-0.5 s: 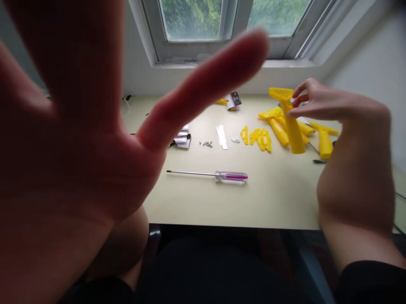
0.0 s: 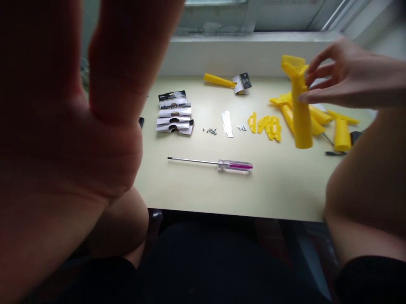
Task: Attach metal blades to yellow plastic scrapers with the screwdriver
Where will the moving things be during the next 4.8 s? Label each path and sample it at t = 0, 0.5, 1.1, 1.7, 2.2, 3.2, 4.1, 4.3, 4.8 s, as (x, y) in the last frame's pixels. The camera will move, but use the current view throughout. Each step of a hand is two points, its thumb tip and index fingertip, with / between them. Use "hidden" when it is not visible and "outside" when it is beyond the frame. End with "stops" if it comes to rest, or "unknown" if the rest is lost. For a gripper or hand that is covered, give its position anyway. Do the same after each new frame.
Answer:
yellow T-shaped scraper body: (288, 105) (251, 105) (206, 117) (207, 122) (207, 122) (215, 132) (202, 159) (201, 162) (196, 163)
flat metal scraper blade: (227, 124) (227, 124) (227, 124) (231, 132) (237, 119) (237, 88) (217, 127) (216, 127) (214, 127)

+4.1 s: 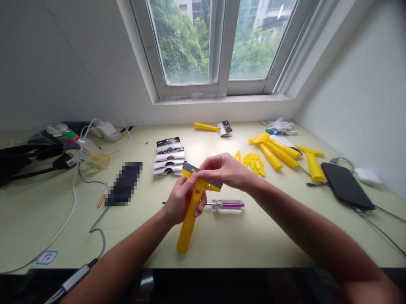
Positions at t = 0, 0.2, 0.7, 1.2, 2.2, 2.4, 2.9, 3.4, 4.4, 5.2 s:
yellow T-shaped scraper body: (193, 203) (192, 206) (188, 208) (184, 202) (188, 210) (190, 211) (190, 212) (192, 212) (189, 213) (185, 204)
flat metal scraper blade: (202, 176) (201, 176) (200, 175) (191, 166) (197, 175) (199, 176) (198, 178) (204, 182) (198, 177) (189, 166)
yellow plastic blade clamp plate: (238, 157) (238, 157) (239, 161) (239, 163) (245, 151) (239, 154) (218, 162) (207, 174) (203, 180) (191, 170)
left hand: (196, 173)/(198, 188) (195, 173)/(199, 189) (194, 170)/(198, 184) (189, 164)/(191, 176) (197, 170)/(199, 183) (198, 171)/(200, 183) (199, 172)/(201, 182) (193, 169)/(203, 180) (204, 177)/(199, 184) (193, 170)/(190, 173)
right hand: (199, 174)/(200, 176) (198, 177)/(200, 177) (214, 160)/(215, 156) (240, 160)/(235, 160) (243, 155)/(244, 154) (234, 159)/(234, 155) (218, 162)/(215, 162) (205, 174)/(206, 173) (205, 173)/(206, 177) (232, 157)/(231, 158)

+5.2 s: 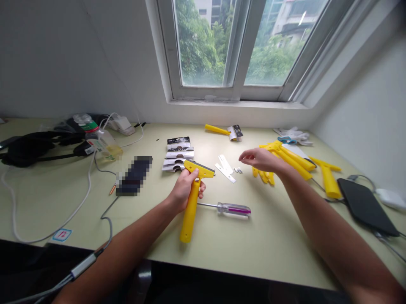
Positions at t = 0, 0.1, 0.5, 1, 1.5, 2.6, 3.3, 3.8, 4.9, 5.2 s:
yellow T-shaped scraper body: (192, 203) (191, 204) (194, 206) (195, 206) (197, 209) (196, 216) (197, 217) (196, 218) stops
flat metal scraper blade: (201, 165) (200, 167) (205, 169) (207, 170) (210, 173) hidden (227, 198) (227, 198) (225, 197) (224, 196)
yellow plastic blade clamp plate: (200, 171) (199, 172) (204, 174) (206, 174) (208, 177) (214, 187) (221, 195) (221, 197) (218, 194) (217, 193)
left hand: (202, 171)/(198, 173) (201, 170)/(196, 173) (206, 173)/(201, 177) (209, 175)/(205, 177) (212, 177)/(208, 179) (219, 186)/(215, 187) (226, 197)/(222, 199) (224, 197)/(226, 201) (223, 195)/(221, 198) (223, 193)/(221, 197)
right hand: (241, 162)/(239, 163) (242, 164)/(239, 165) (235, 169)/(235, 171) (234, 170)/(233, 170) (235, 171)/(234, 171) (212, 178)/(212, 176) (215, 186)/(208, 177) (215, 186)/(212, 189) (211, 185)/(210, 177) (211, 183)/(208, 175)

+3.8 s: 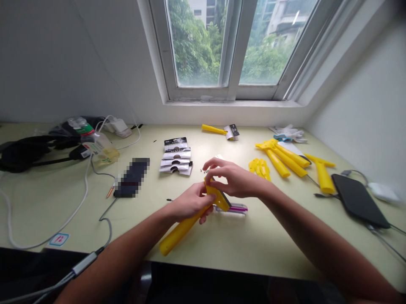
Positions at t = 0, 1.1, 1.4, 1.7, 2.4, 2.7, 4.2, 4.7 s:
yellow T-shaped scraper body: (193, 216) (192, 217) (191, 217) (192, 213) (196, 175) (194, 170) (194, 178) (197, 178)
flat metal scraper blade: (224, 196) (222, 195) (221, 194) (217, 187) (208, 166) (204, 162) (209, 169) (212, 170)
yellow plastic blade clamp plate: (218, 195) (215, 192) (214, 191) (211, 186) hidden hidden hidden hidden
left hand: (221, 195)/(223, 198) (219, 193)/(218, 196) (219, 191)/(218, 195) (217, 188)/(215, 192) (199, 180)/(203, 163) (193, 175)/(198, 159) (197, 180)/(204, 170) (198, 181)/(207, 172)
right hand: (211, 184)/(209, 188) (208, 183)/(206, 176) (208, 182)/(204, 173) (208, 180)/(203, 175) (219, 173)/(220, 175) (234, 215)/(226, 208) (208, 169)/(207, 170) (209, 170)/(210, 170)

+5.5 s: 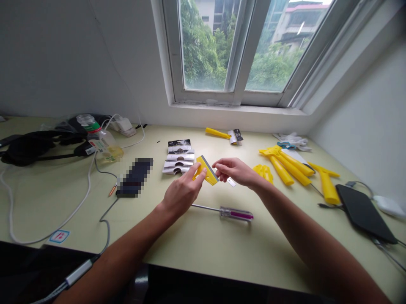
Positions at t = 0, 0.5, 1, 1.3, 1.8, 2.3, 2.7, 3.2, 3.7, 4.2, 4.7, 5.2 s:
yellow T-shaped scraper body: (197, 177) (193, 171) (186, 182) (187, 190) (187, 193) (191, 195) (192, 196) (193, 198) (192, 199) (192, 199) (196, 195) (203, 184)
flat metal scraper blade: (211, 168) (203, 158) (194, 153) (196, 154) (200, 156) (201, 159) (203, 161) (206, 163) (203, 162) (207, 163) (215, 176) (221, 182)
yellow plastic blade clamp plate: hidden hidden hidden (195, 160) (199, 163) (200, 167) (202, 168) (205, 170) (202, 170) (206, 171) (209, 184) hidden
small silver nut: hidden hidden hidden (188, 159) (191, 163) (194, 166) (195, 167) (197, 170) (195, 169) (196, 170) hidden hidden
left hand: (199, 179)/(205, 171) (196, 171)/(200, 162) (198, 169)/(194, 161) (198, 170)/(196, 165) (201, 173)/(201, 164) (205, 177)/(204, 169) (205, 179)/(204, 172) (207, 181)/(206, 176) (206, 181)/(205, 175) (207, 182)/(206, 175) (211, 191)/(216, 178) (205, 189)/(220, 178)
right hand: (215, 168)/(212, 171) (228, 163)/(224, 157) (217, 177)/(217, 180) (222, 178)/(222, 181) (222, 176)/(223, 175) (218, 170)/(218, 171) (227, 169)/(224, 168) (231, 166)/(225, 167) (217, 175)/(215, 175) (227, 163)/(226, 163) (231, 163)/(227, 166) (220, 171)/(226, 179)

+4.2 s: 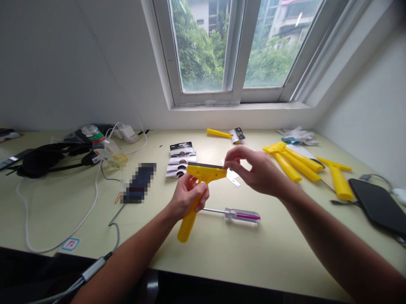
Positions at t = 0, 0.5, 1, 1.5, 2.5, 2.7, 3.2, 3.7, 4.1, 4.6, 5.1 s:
yellow T-shaped scraper body: (195, 203) (199, 198) (206, 187) (205, 187) (207, 187) (203, 184) (194, 190) (195, 198) (194, 199) (191, 198) (180, 188)
flat metal scraper blade: (207, 165) (217, 178) (224, 183) (223, 182) (225, 182) (220, 176) (203, 162) (202, 163) (202, 162) (197, 159) (180, 151)
yellow plastic blade clamp plate: (207, 173) (211, 187) hidden hidden hidden hidden (202, 168) (201, 170) (200, 169) (197, 166) (181, 157)
screwdriver with clear and purple handle: (226, 214) (226, 214) (226, 214) (226, 214) (226, 214) (226, 214) (226, 214) (226, 214) (226, 214) (226, 214) (235, 204)
small silver nut: (197, 173) hidden hidden hidden hidden hidden hidden (195, 170) (193, 170) (190, 167) (174, 159)
small silver nut: hidden hidden hidden hidden hidden hidden hidden hidden (212, 171) (207, 167) (189, 156)
left hand: (208, 184)/(208, 177) (213, 194)/(218, 180) (208, 192)/(223, 179) (208, 190)/(220, 178) (210, 190)/(221, 181) (208, 188)/(218, 176) (204, 178)/(203, 174) (205, 177)/(206, 173) (204, 177)/(205, 171) (204, 176)/(198, 167) (189, 166)/(182, 160)
right hand: (228, 164)/(227, 164) (232, 164)/(229, 166) (222, 172)/(229, 180) (220, 174)/(223, 180) (222, 173)/(226, 180) (226, 169)/(226, 175) (222, 169)/(220, 170) (217, 171)/(215, 173) (216, 171)/(214, 172) (219, 171)/(219, 158) (250, 207)/(248, 198)

